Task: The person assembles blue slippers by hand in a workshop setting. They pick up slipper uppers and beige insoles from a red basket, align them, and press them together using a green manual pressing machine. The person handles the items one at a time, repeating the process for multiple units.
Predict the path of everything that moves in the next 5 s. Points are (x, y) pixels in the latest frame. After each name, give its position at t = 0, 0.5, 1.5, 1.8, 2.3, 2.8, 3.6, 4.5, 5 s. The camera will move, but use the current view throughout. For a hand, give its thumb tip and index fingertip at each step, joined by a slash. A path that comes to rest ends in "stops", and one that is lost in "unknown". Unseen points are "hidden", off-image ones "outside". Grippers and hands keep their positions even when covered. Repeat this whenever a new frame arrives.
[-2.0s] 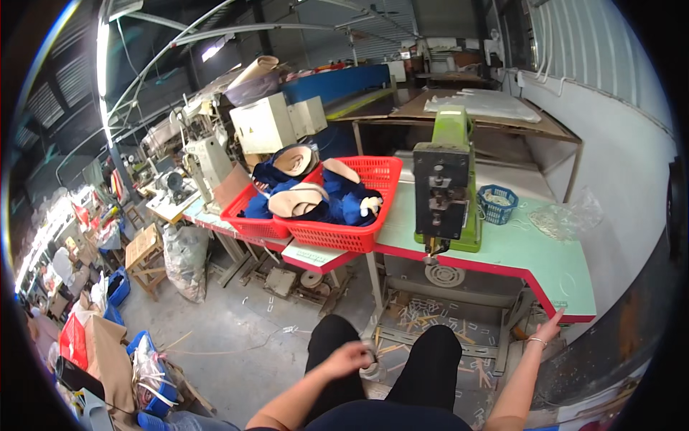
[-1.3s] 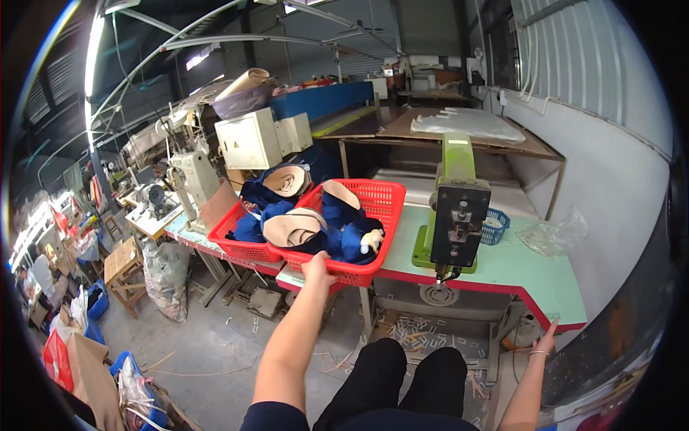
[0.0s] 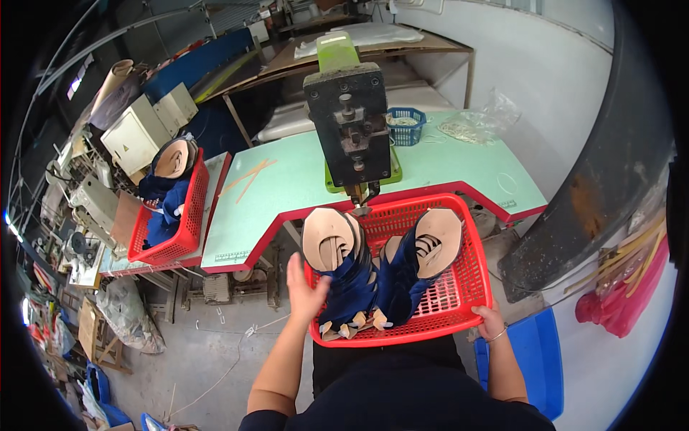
red plastic basket: (401, 269) (402, 271) (527, 187) (500, 149) (495, 150) (494, 148) (398, 278) (378, 269) (378, 269)
stack of blue slipper uppers: (340, 269) (342, 274) (307, 331) (339, 327) (341, 298) (318, 298) (261, 300) (253, 301) (273, 329)
stack of blue slipper uppers: (416, 264) (416, 264) (416, 264) (416, 264) (416, 264) (416, 264) (416, 264) (391, 272) (389, 272)
left hand: (330, 282)/(299, 255) (358, 308)/(356, 262) (299, 337)/(290, 313) (338, 326)/(326, 300) (355, 296)/(327, 279) (319, 294)/(308, 281) (268, 313)/(242, 293) (248, 313)/(233, 293) (285, 337)/(258, 322)
right hand: (474, 309)/(475, 287) (474, 321)/(475, 297) (591, 275)/(596, 259) (542, 193)/(549, 188) (369, 320)/(376, 281) (546, 178)/(542, 183) (481, 314)/(482, 290) (389, 285)/(360, 282) (372, 284)/(356, 299)

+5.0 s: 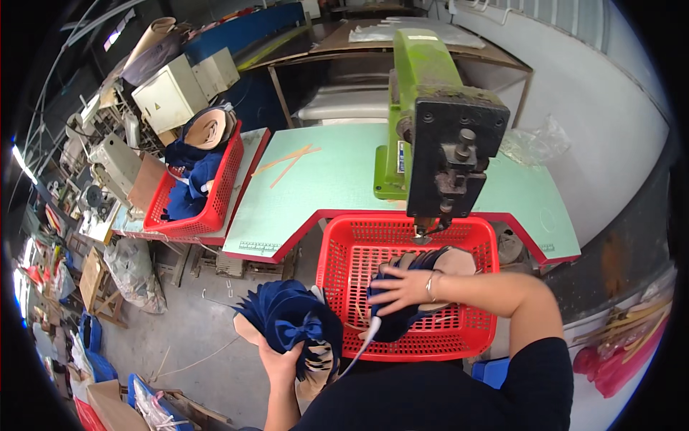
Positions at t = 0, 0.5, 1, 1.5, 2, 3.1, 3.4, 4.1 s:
stack of blue slipper uppers: (291, 332) (296, 308) (386, 294) (384, 298) (404, 309) (394, 315) (408, 314) (408, 314)
stack of blue slipper uppers: (418, 291) (484, 274) (520, 179) (513, 176) stops
blue slipper upper with beige lining: hidden hidden hidden hidden hidden (356, 300) (362, 287) (407, 300)
left hand: (303, 342)/(276, 321) (319, 332)/(282, 305) (417, 306)/(384, 283) (375, 327)/(379, 307) (396, 335)/(397, 326) (352, 310)/(352, 288) (359, 301)/(348, 286) (400, 293)/(396, 293)
right hand: (399, 299)/(380, 312) (460, 279)/(446, 266) (531, 166)/(543, 155) (571, 192)/(578, 194) (550, 267)/(541, 257) (366, 308)/(363, 301) (372, 272)/(371, 268) (429, 279)/(423, 279)

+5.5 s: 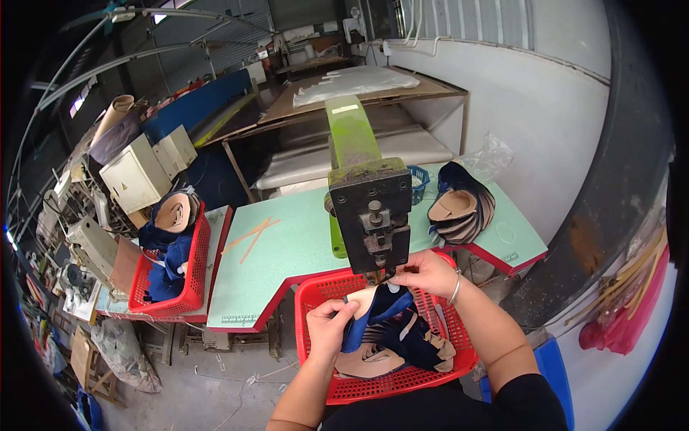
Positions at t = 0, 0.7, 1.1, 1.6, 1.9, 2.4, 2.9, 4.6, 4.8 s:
blue slipper upper with beige lining: (374, 307) (360, 306) (353, 297) (350, 293) (350, 302) (371, 313) (370, 313) (396, 305) (403, 303)
left hand: (354, 304)/(353, 308) (342, 284)/(344, 288) (345, 267)/(353, 274) (344, 264)/(350, 271) (337, 276)/(346, 282) (343, 303)/(347, 309) (342, 305)/(347, 312) (378, 293)/(375, 296) (382, 293)/(381, 297)
right hand: (392, 280)/(390, 280) (387, 284)/(387, 282) (388, 292)/(393, 290) (384, 293)/(387, 294) (384, 294)/(388, 294) (391, 298)/(387, 299) (387, 297)/(384, 297) (399, 288)/(397, 279) (401, 284)/(400, 277)

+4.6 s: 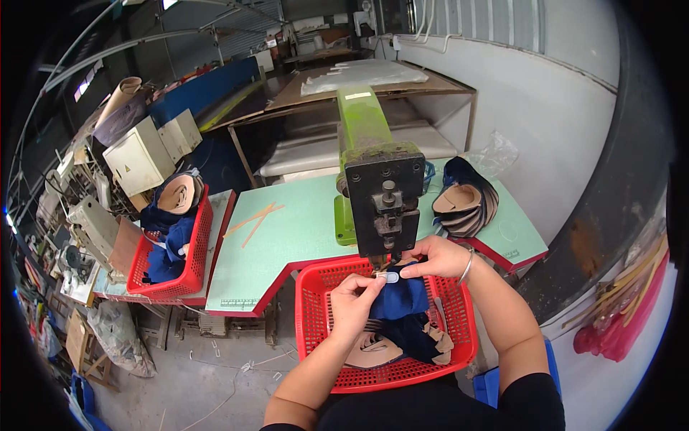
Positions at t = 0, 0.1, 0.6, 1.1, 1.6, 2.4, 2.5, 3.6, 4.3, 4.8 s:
blue slipper upper with beige lining: (398, 293) (406, 292) (396, 294) (372, 293) (392, 297) (392, 293) (393, 292) (390, 298) (397, 326) (406, 298)
left hand: (381, 281)/(378, 283) (385, 280)/(384, 284) (378, 279)/(375, 283) (370, 276)/(366, 276) (378, 282)/(376, 282) (362, 292)/(363, 291) (364, 292)/(365, 292) (382, 309)/(385, 302) (374, 307)/(382, 302) (384, 292)/(390, 291)
right hand: (403, 276)/(401, 267) (405, 272)/(404, 265) (400, 278)/(399, 271) (392, 289)/(392, 279) (393, 279)/(386, 261) (391, 279)/(389, 266) (391, 277)/(388, 263) (397, 323)/(391, 303) (406, 319)/(398, 309) (420, 291)/(417, 284)

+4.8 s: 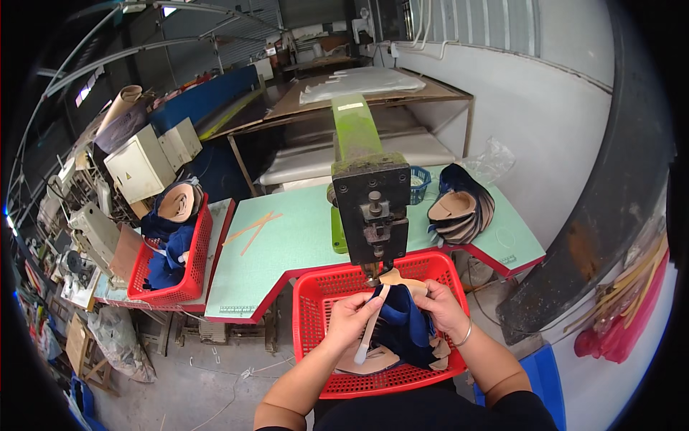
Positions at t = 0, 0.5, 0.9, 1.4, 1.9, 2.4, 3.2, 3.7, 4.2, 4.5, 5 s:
blue slipper upper with beige lining: (401, 305) (398, 305) (401, 304) (409, 293) (412, 294) (400, 299) (390, 296) (349, 303) (349, 320) (361, 328) (355, 344)
left hand: (378, 299)/(384, 298) (372, 294)/(376, 299) (373, 294)/(377, 299) (374, 297)/(379, 300) (371, 298)/(379, 297) (359, 296)/(367, 295) (348, 302)/(359, 298) (336, 331)/(337, 327) (338, 348)/(341, 342) (339, 336)/(340, 325) (314, 322)/(311, 306)
right hand: (415, 298)/(412, 291) (410, 295)/(406, 289) (412, 291)/(407, 285) (411, 278)/(406, 273) (415, 277)/(400, 270) (402, 283)/(400, 283) (385, 289)/(390, 269) (373, 316)/(377, 293) (374, 329)/(366, 314) (377, 332)/(369, 320) (371, 322)/(357, 318)

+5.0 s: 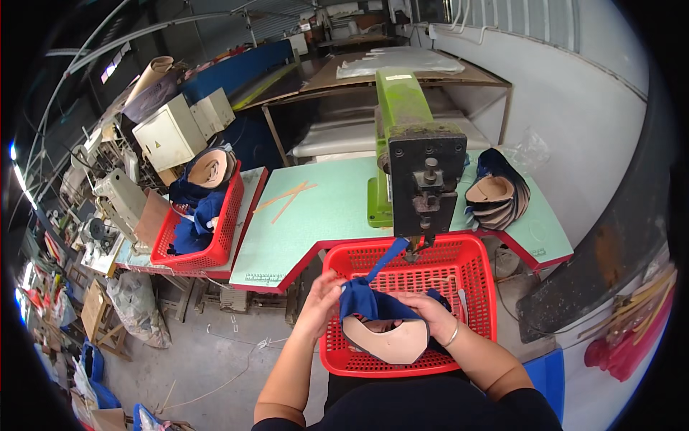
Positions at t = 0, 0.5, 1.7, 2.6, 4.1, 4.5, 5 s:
stack of blue slipper uppers: (404, 329) (404, 329) (411, 321) (415, 327) (410, 320) stops
blue slipper upper with beige lining: (382, 321) (255, 229) (248, 251) stops
blue slipper upper with beige lining: hidden hidden hidden (384, 306) (455, 305) (432, 304) (371, 283)
left hand: (343, 295)/(342, 278) (232, 246)/(230, 238) (400, 348)/(401, 343) (363, 317)/(374, 313) (452, 306)/(453, 302) (415, 279)/(422, 283) (345, 267)/(359, 263)
right hand: (400, 300)/(386, 294) (429, 274)/(424, 272) (417, 312)/(415, 296) (430, 292)/(417, 292) (460, 319)/(479, 293) (460, 348)/(457, 337) (419, 343)/(413, 333)

